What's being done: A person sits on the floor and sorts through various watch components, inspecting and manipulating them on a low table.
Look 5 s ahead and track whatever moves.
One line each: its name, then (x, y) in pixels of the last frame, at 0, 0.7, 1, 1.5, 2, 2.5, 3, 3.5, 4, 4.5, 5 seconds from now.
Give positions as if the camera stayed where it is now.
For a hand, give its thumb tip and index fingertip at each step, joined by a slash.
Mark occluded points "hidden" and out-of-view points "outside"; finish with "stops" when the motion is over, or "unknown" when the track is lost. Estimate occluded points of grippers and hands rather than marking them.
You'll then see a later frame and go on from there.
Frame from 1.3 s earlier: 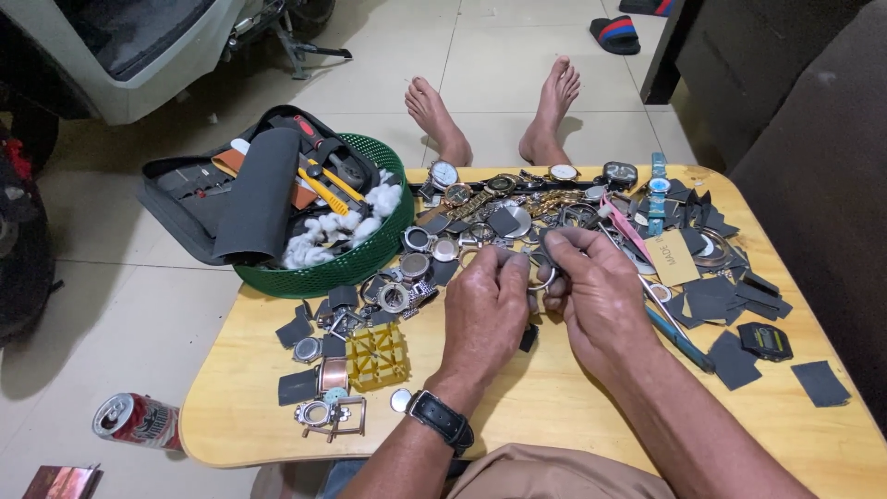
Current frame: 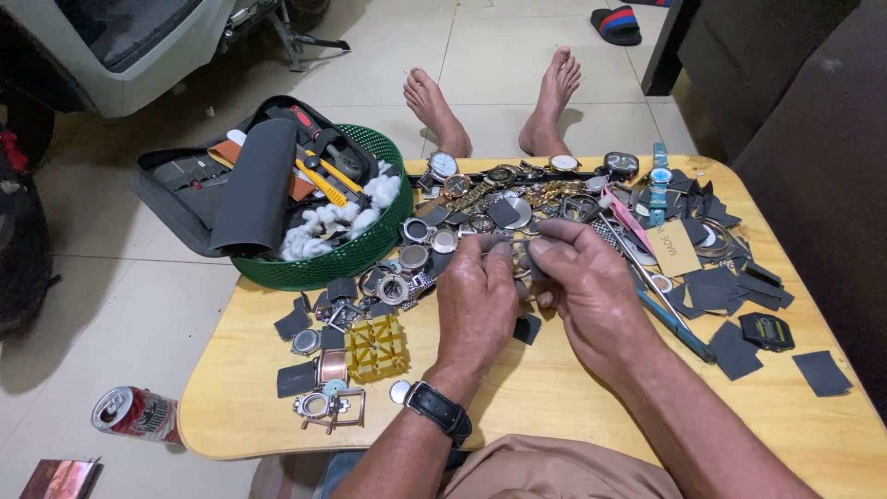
round silver watch case: (523, 262) (525, 257) (521, 260) (533, 265) (526, 262) (533, 265) (538, 264) (534, 265) (529, 260) (541, 261) (548, 276)
left hand: (497, 249)/(507, 246) (501, 248)/(511, 246) (497, 251)/(502, 248) (509, 256)/(519, 256) (505, 256)/(510, 250) (509, 254)/(521, 246) (511, 253)/(524, 252) (508, 250)/(516, 251) (505, 247)/(509, 252) (522, 254)/(524, 256) (531, 263)/(537, 264)

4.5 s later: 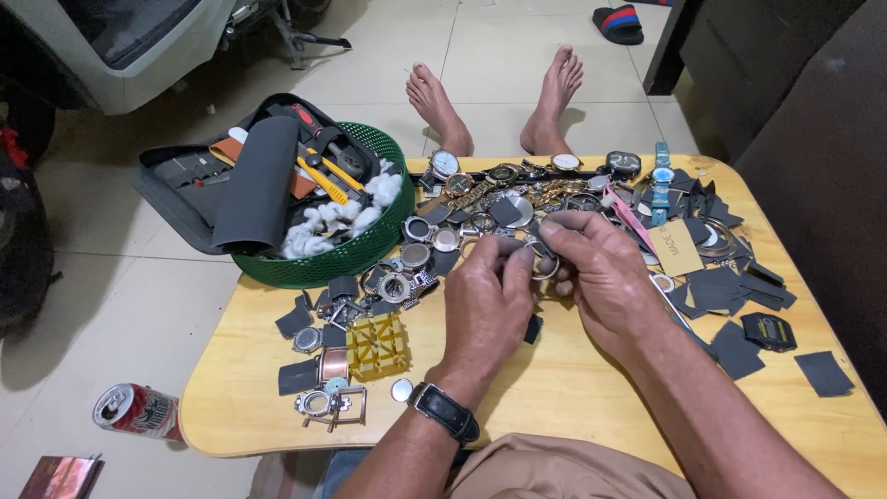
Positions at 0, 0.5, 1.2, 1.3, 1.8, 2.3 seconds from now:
small dark gray sandpaper piece: (543, 234) (537, 246) (538, 243) (533, 251) (535, 242) (529, 249)
left hand: (523, 253)/(526, 255) (532, 262)/(538, 263) (510, 258)/(523, 247) (504, 256)/(512, 247) (512, 259)/(521, 251) (503, 252)/(516, 247)
right hand: (545, 228)/(552, 217) (543, 232)/(547, 225) (541, 235)/(551, 226) (531, 245)/(541, 228) (539, 235)/(549, 222) (531, 247)/(541, 227)

